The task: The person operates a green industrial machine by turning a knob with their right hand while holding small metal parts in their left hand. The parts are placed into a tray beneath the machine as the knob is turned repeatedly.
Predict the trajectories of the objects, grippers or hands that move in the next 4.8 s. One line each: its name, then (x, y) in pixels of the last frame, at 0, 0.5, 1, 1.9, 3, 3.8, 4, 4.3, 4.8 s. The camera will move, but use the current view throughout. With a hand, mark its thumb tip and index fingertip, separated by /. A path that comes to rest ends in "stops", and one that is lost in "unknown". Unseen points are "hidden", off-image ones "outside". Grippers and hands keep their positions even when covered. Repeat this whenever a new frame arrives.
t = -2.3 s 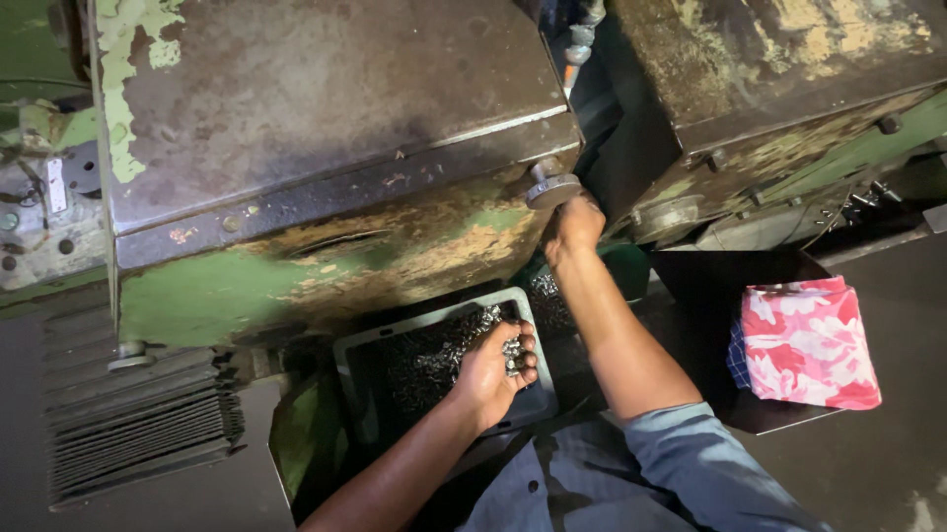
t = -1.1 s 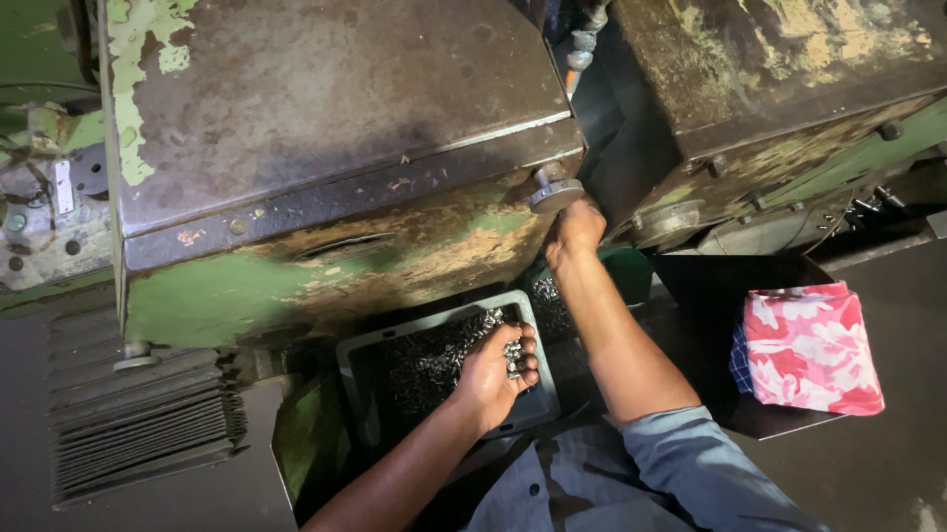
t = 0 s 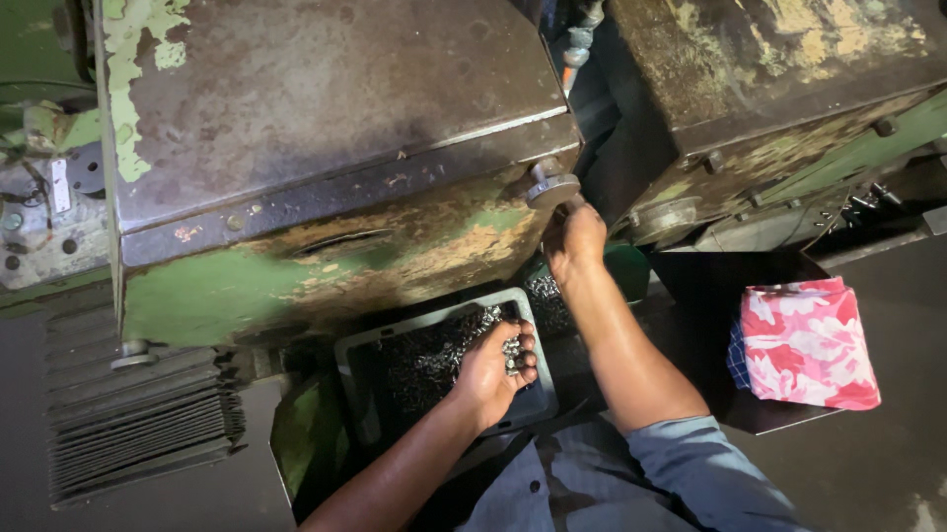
handful of small metal pins: (512, 353) (512, 354) (512, 354) (513, 356) (511, 357) (519, 356) (517, 353) (520, 355) (531, 365)
left hand: (516, 327)/(528, 333) (517, 327)/(529, 333) (517, 328)/(528, 334) (517, 328)/(529, 334) (513, 329)/(526, 335) (524, 329)/(536, 335) (522, 328)/(532, 334) (524, 328)/(536, 334) (538, 334)/(548, 342)
right hand: (567, 192)/(556, 182) (577, 192)/(566, 183) (582, 186)/(575, 182) (565, 183)/(563, 176) (565, 183)/(565, 178) (575, 199)/(575, 190) (582, 187)/(571, 193) (577, 198)/(573, 184) (571, 186)/(566, 180)

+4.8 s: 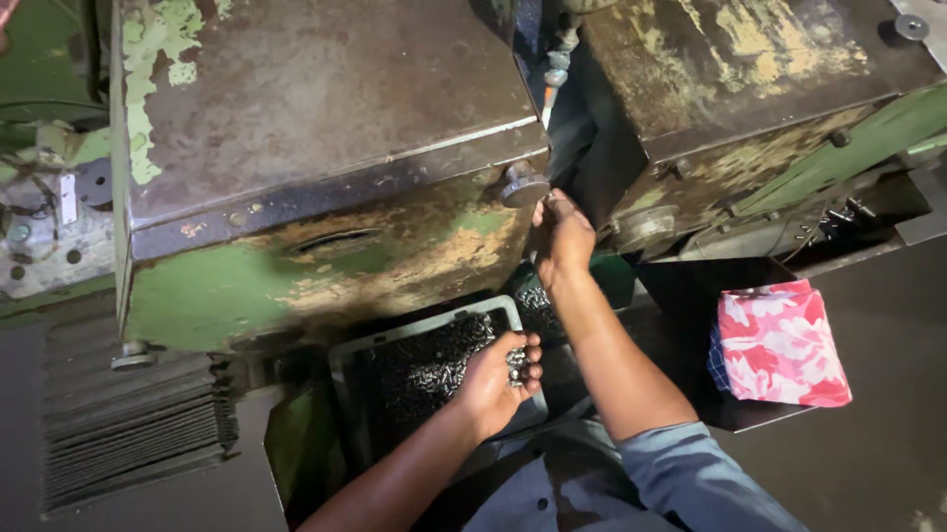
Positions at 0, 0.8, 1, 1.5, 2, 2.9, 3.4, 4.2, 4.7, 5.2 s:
handful of small metal pins: (516, 365) (504, 360) (501, 359) (502, 361) stops
left hand: (523, 336)/(532, 343) (508, 333)/(518, 338) (505, 333)/(516, 339) stops

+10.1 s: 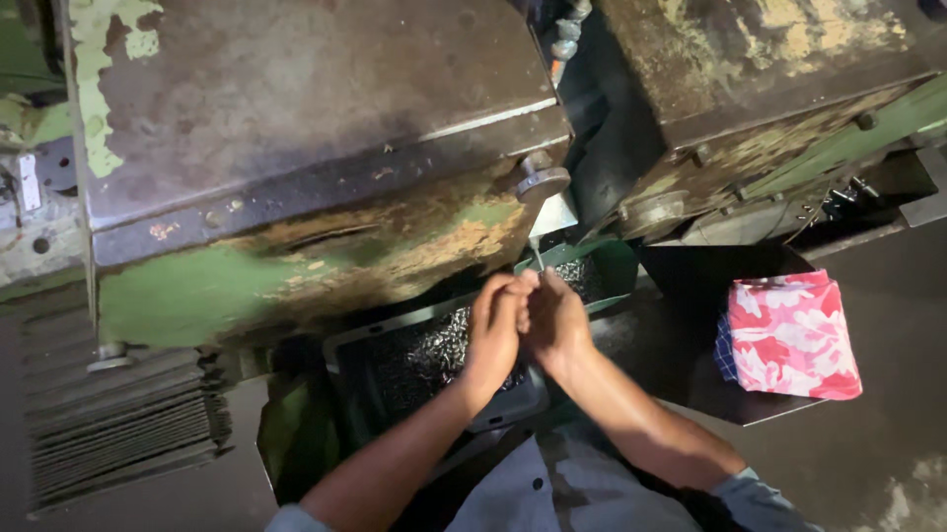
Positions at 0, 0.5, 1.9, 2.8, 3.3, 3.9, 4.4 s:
handful of small metal pins: (524, 316) (550, 272) hidden hidden hidden hidden hidden
left hand: (516, 292)/(524, 293) (550, 303)/(557, 284) (524, 356)/(522, 300) stops
right hand: (548, 267)/(527, 278) (560, 268)/(546, 257) (552, 176)/(543, 170) (549, 172)/(544, 168) (552, 177)/(547, 172) (549, 188)/(541, 172) (556, 183)/(547, 176)

